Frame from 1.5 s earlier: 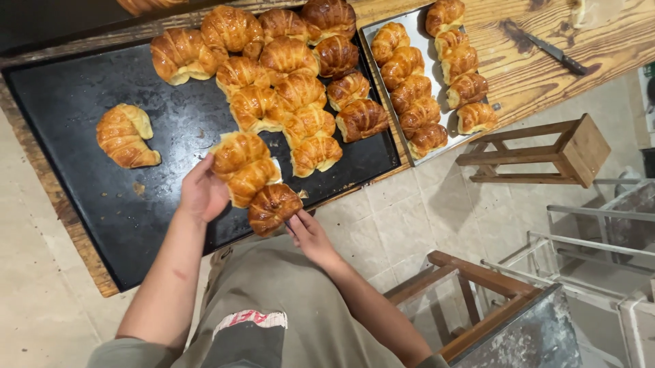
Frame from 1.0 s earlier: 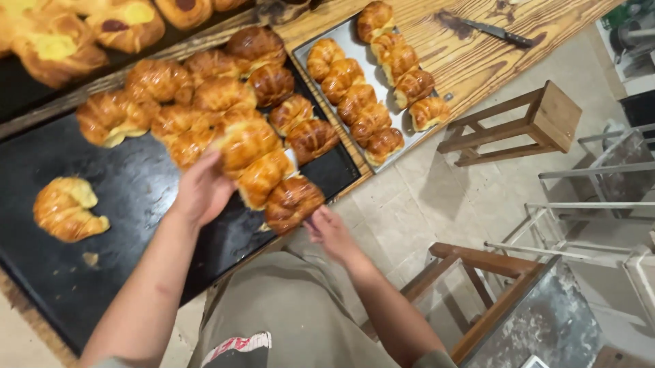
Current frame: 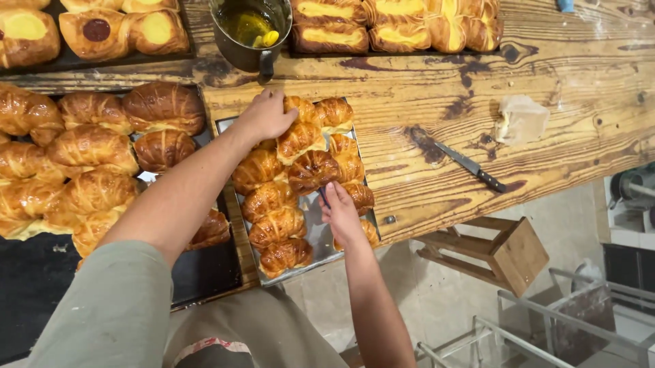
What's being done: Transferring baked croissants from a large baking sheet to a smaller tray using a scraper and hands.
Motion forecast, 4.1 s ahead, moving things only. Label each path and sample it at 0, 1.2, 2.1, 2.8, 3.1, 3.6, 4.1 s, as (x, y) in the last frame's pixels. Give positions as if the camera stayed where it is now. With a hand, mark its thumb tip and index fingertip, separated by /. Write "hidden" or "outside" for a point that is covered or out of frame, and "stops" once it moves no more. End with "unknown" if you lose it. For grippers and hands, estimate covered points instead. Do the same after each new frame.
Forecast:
metal scraper with blue handle: (322, 190) (332, 203) (369, 202) (222, 215) (103, 279) (28, 267) (20, 247)
dark brown croissant: (313, 172) (326, 206) (313, 172) stops
left hand: (298, 111)/(283, 99) (319, 226)/(313, 180) (287, 184)/(271, 139) outside/(2, 271) outside outside outside
right hand: (330, 184)/(322, 186) (347, 224)/(339, 216) (378, 227)/(372, 216) (250, 239)/(248, 227) (132, 300)/(138, 286) (38, 289)/(46, 280) (30, 268)/(41, 253)

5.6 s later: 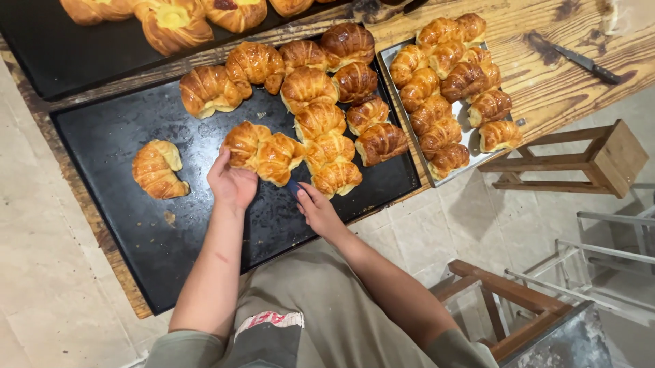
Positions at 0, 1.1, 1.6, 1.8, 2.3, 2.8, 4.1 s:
metal scraper with blue handle: (291, 184) (489, 153) (490, 157) (493, 161) (534, 166) (518, 142) (274, 142)
joined pair of golden croissants: (262, 152) (489, 117) (491, 115) (488, 119) stops
curved golden croissant: (210, 90) (210, 90) (210, 90) (210, 90) (210, 90) (210, 90) (232, 90)
left hand: (228, 150)/(229, 138) (509, 97)/(493, 84) (518, 133)/(513, 94) (501, 143)/(505, 106) (482, 172)/(486, 137) (445, 169)/(434, 158) (236, 67)/(214, 59)
right hand: (301, 191)/(294, 185) (498, 165)/(489, 157) (499, 164)/(489, 158) (508, 172)/(497, 167) (559, 184)/(544, 180) (545, 163)/(529, 156) (286, 158)/(286, 155)

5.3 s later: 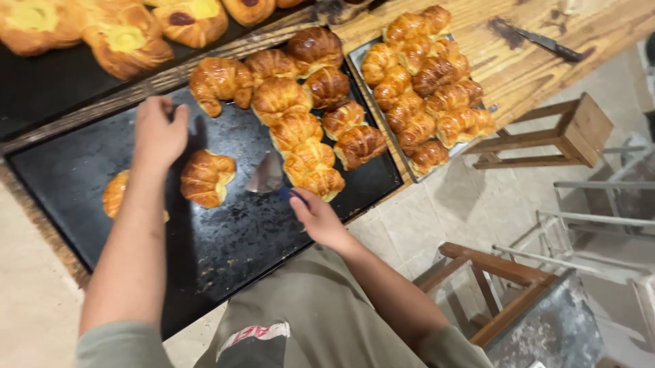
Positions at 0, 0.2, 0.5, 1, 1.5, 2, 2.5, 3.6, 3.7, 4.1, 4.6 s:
metal scraper with blue handle: (277, 183) (283, 183) (292, 192) (314, 190) (402, 170) (481, 135) (515, 103) (503, 101) (500, 100) stops
large crescent croissant: (221, 83) (224, 81) (227, 86) (219, 102) (343, 117) (426, 142) (432, 118) (428, 65) (426, 65) (424, 68) (430, 67)
left hand: (186, 106)/(173, 103) (209, 93)/(188, 86) (220, 69)/(203, 77) (208, 94)/(205, 90) (340, 104)/(342, 90) (430, 130)/(428, 118) (436, 107)/(428, 94) (436, 86)/(418, 46) (433, 88)/(417, 48) (423, 91)/(412, 53) (431, 95)/(413, 50)
right hand: (294, 198)/(289, 191) (301, 202)/(296, 195) (310, 209)/(303, 202) (333, 210)/(324, 202) (425, 188)/(413, 180) (512, 149)/(497, 144) (537, 120)/(527, 112) (526, 116)/(511, 113) stops

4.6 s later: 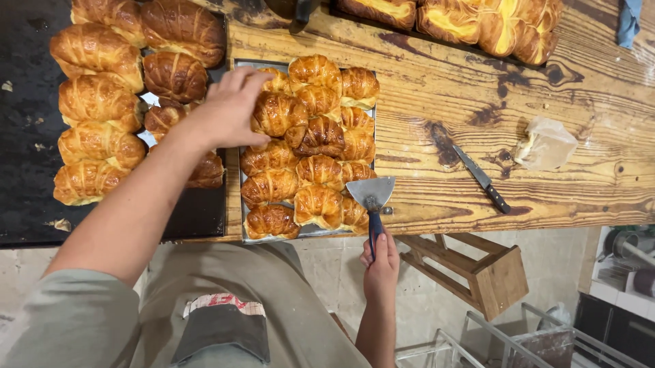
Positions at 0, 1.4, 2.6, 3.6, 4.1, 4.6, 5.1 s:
metal scraper with blue handle: (372, 204) (363, 203) (373, 214) (414, 201) (417, 175) stops
large crescent croissant: (278, 116) (261, 151) outside (16, 190) stops
left hand: (263, 148)/(268, 85) (227, 162)/(214, 96) (38, 200)/outside (130, 220)/(103, 194) (275, 211)/(265, 190) (322, 148)/(302, 129) (325, 142)/(313, 136)
right hand: (383, 235)/(380, 220) (368, 238)/(363, 222) (368, 249)/(359, 246) (417, 231)/(402, 235) (412, 187)/(418, 172) (343, 144)/(348, 132) (349, 146)/(354, 130)

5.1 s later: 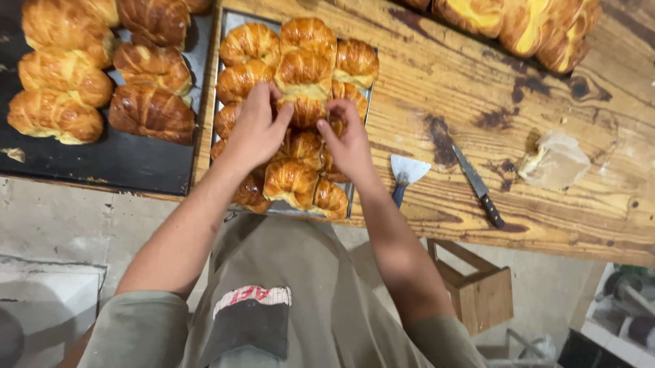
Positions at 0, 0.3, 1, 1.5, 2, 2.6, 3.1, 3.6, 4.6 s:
dark brown croissant: (303, 110) (295, 98) (235, 188) (259, 209) (216, 203) (220, 206) (227, 197) (223, 195) (217, 197)
joined pair of golden croissants: (295, 170) (295, 170) (295, 170) (295, 170) (295, 170) (295, 170) (291, 165) (288, 172) (300, 197)
left hand: (292, 111)/(280, 103) (268, 74)/(290, 75) (189, 176)/(227, 158) (206, 192)/(246, 176) (154, 204)/(193, 183) (164, 207)/(198, 187) (175, 191)/(208, 173) (174, 188)/(207, 169) (167, 192)/(196, 174)
right hand: (321, 121)/(329, 104) (333, 102)/(336, 89) (327, 213)/(348, 193) (335, 203)/(348, 187) (288, 200)/(314, 165) (306, 202)/(325, 175) (284, 206)/(302, 185) (307, 207)/(319, 182) (309, 221)/(317, 190)

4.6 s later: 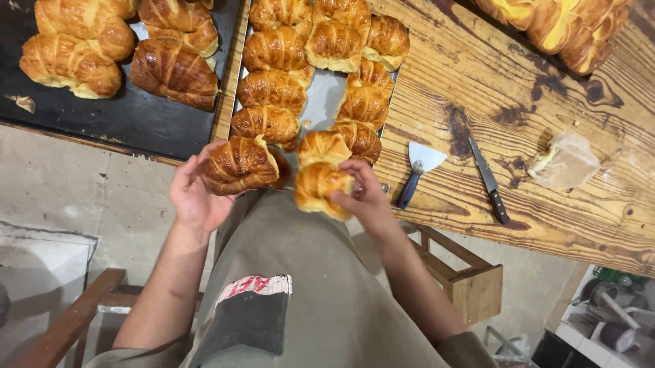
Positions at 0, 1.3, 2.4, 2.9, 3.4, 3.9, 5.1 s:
dark brown croissant: (241, 166) (260, 167) (283, 172) (315, 177) (350, 186) stops
joined pair of golden croissants: (323, 174) (389, 159) (444, 125) stops
small golden croissant: (346, 178) (346, 178) (337, 180) (385, 198) (393, 193) (340, 100) (328, 89)
left hand: (193, 156)/(221, 140) (220, 158)/(250, 141) (261, 161)/(274, 145) (309, 166)/(320, 160) (351, 182)/(344, 162) (312, 90)/(317, 85) (463, 116)/(446, 89)
right hand: (333, 198)/(342, 168) (407, 161)/(402, 131) (333, 197)/(358, 182) (391, 209)/(395, 185) (414, 199)/(402, 172) (354, 107)/(362, 86) (457, 137)/(452, 138)

